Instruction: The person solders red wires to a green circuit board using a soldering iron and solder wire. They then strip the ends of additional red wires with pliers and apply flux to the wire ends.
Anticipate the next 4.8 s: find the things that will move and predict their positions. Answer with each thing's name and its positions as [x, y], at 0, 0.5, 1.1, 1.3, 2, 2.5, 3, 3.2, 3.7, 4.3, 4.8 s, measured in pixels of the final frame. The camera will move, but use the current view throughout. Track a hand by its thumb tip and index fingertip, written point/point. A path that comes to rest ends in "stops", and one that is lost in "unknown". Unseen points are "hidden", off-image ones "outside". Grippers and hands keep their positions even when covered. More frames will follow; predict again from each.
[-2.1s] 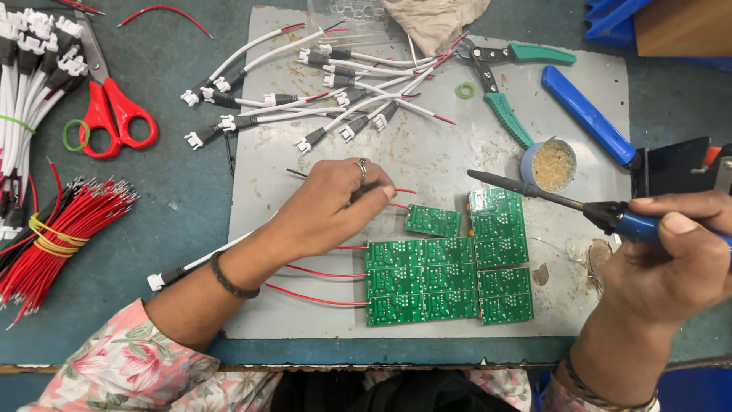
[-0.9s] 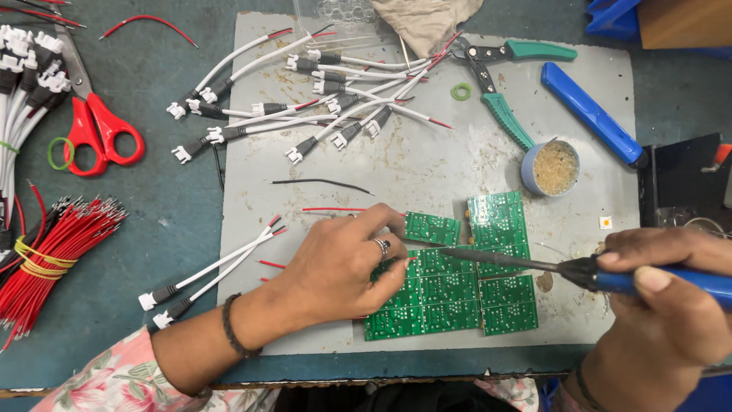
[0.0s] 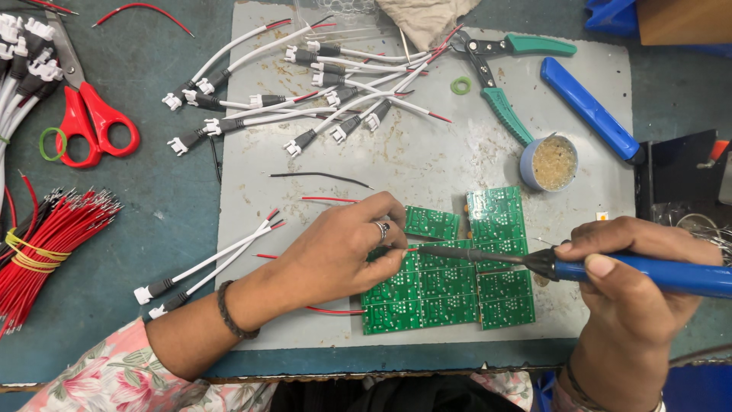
blue soldering iron: [560, 267] [557, 273] [582, 266] [592, 257] outside outside outside outside [646, 299] [582, 276] [592, 275]
single red wire: [409, 251] [410, 250] [406, 246] [405, 245] [401, 242] [389, 241] [411, 243] [412, 242] hidden hidden hidden
left hand: [400, 258]/[397, 251] [400, 258]/[393, 252] [403, 258]/[394, 250] [404, 257]/[396, 249] [394, 249]/[394, 236] [399, 253]/[398, 240] [399, 253]/[402, 239] [400, 252]/[402, 239] [417, 254]/[408, 248] stops
right hand: [593, 261]/[589, 265] [589, 274]/[575, 251] [636, 269]/[610, 253] [653, 259]/[637, 249] outside outside outside outside [721, 315]/[703, 305] [630, 271]/[607, 263] [641, 267]/[618, 266]

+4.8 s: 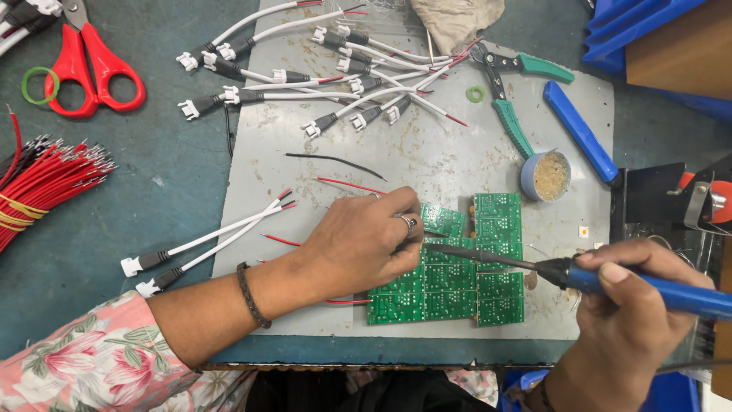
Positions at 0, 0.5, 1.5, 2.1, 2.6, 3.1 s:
blue soldering iron: [574, 275] [569, 264] [586, 268] [596, 271] [595, 273] [631, 302]
right hand: [619, 269]/[598, 268] [614, 255]/[588, 251] [637, 261]/[607, 258] [647, 268]/[618, 263] [647, 269]/[618, 270] [671, 306]/[650, 314]

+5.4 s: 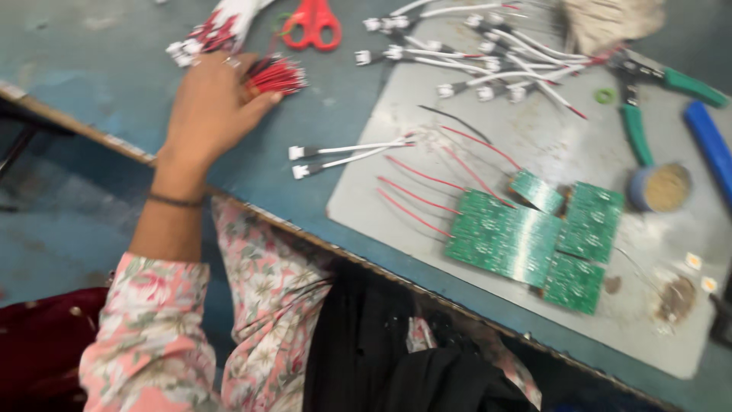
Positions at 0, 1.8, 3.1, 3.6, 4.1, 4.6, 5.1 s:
banded bundle of red and black wires: [254, 78] [441, 277] [360, 209] [365, 245] [368, 252] [366, 256] [364, 265]
left hand: [276, 96]/[254, 62] [448, 272]/[449, 251] [354, 183]/[364, 167] [291, 220]/[321, 178] [353, 232]/[373, 218] [349, 236]/[376, 204] [367, 254]/[383, 210]

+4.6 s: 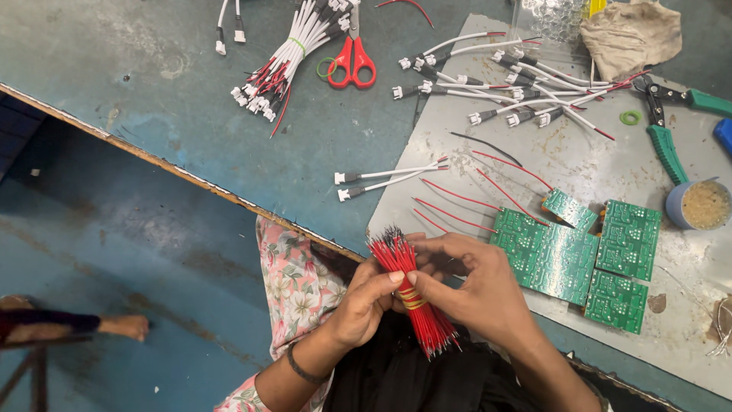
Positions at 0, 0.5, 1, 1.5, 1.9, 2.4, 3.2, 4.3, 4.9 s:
left hand: [395, 273]/[418, 242] [414, 291]/[424, 247] [416, 294]/[427, 247] [418, 298]/[425, 250] [420, 299]/[423, 252] [419, 297]/[423, 253] [418, 305]/[422, 246] [422, 287]/[425, 270] [433, 285]/[417, 255]
right hand: [415, 278]/[410, 245] [420, 280]/[417, 256] [421, 280]/[419, 258] [423, 277]/[419, 261] [424, 274]/[418, 264] [425, 270]/[419, 262] [421, 280]/[420, 266] [432, 267]/[427, 264] [426, 262]/[424, 250]

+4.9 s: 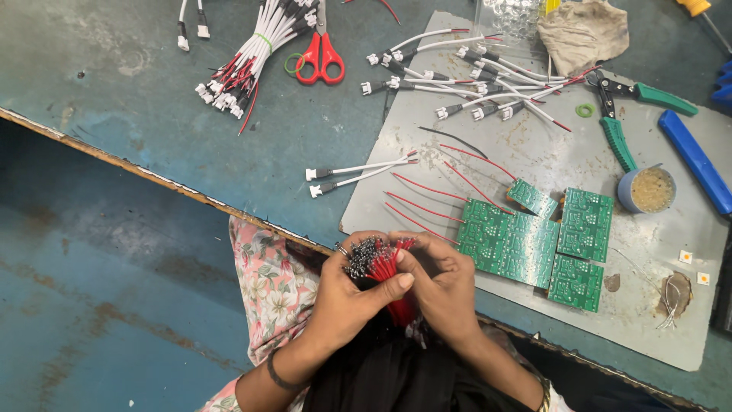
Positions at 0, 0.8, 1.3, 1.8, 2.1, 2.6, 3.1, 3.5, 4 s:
banded bundle of red and black wires: [387, 280] [413, 316] [302, 141] [339, 97] stops
small bunch of red wires: [403, 254] [484, 278] [567, 239] outside outside [635, 290] [547, 363] [574, 223] [559, 181]
left hand: [405, 279]/[389, 250] [446, 331]/[433, 297] [318, 158]/[297, 117] [395, 186]/[396, 163] [396, 156]/[385, 143] [555, 219]/[551, 220] [532, 367]/[532, 378] [580, 226]/[576, 242] [593, 177]/[584, 192]
right hand: [398, 256]/[395, 244] [530, 256]/[533, 255] [627, 223]/[624, 217] outside outside [680, 293]/[677, 279] [580, 376]/[564, 363] [595, 220]/[610, 174] [588, 167]/[594, 131]

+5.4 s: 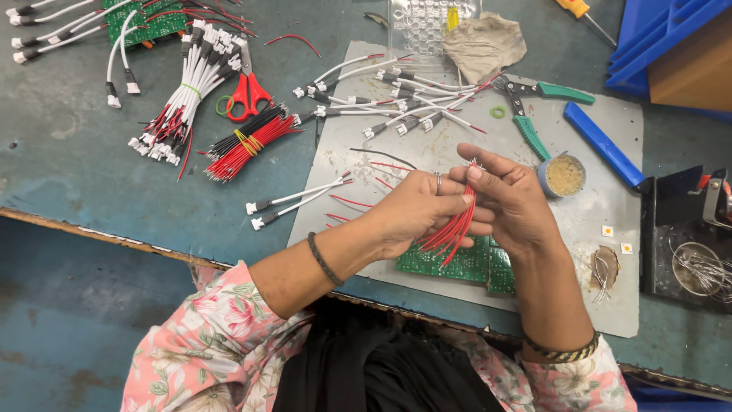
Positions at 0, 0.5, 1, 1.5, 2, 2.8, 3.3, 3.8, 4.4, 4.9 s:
small bunch of red wires: [460, 217] [460, 206] [416, 268] [409, 273] [438, 240] [373, 207] [417, 264] [448, 245] [458, 231] [454, 242]
left hand: [470, 195]/[483, 205] [419, 184]/[424, 179] [403, 258]/[434, 264] [406, 260]/[431, 259] [414, 245]/[438, 224] [371, 198]/[389, 195] [410, 278]/[406, 280] [449, 256]/[456, 238] [459, 235]/[463, 223] [449, 251]/[456, 247]
right hand: [474, 173]/[463, 152] [496, 180]/[495, 144] [414, 336]/[394, 331] [411, 339]/[389, 335] [500, 247]/[499, 239] [434, 254]/[448, 204] [418, 267]/[424, 230] [462, 233]/[466, 214] [478, 215]/[479, 201] [458, 245]/[470, 202]

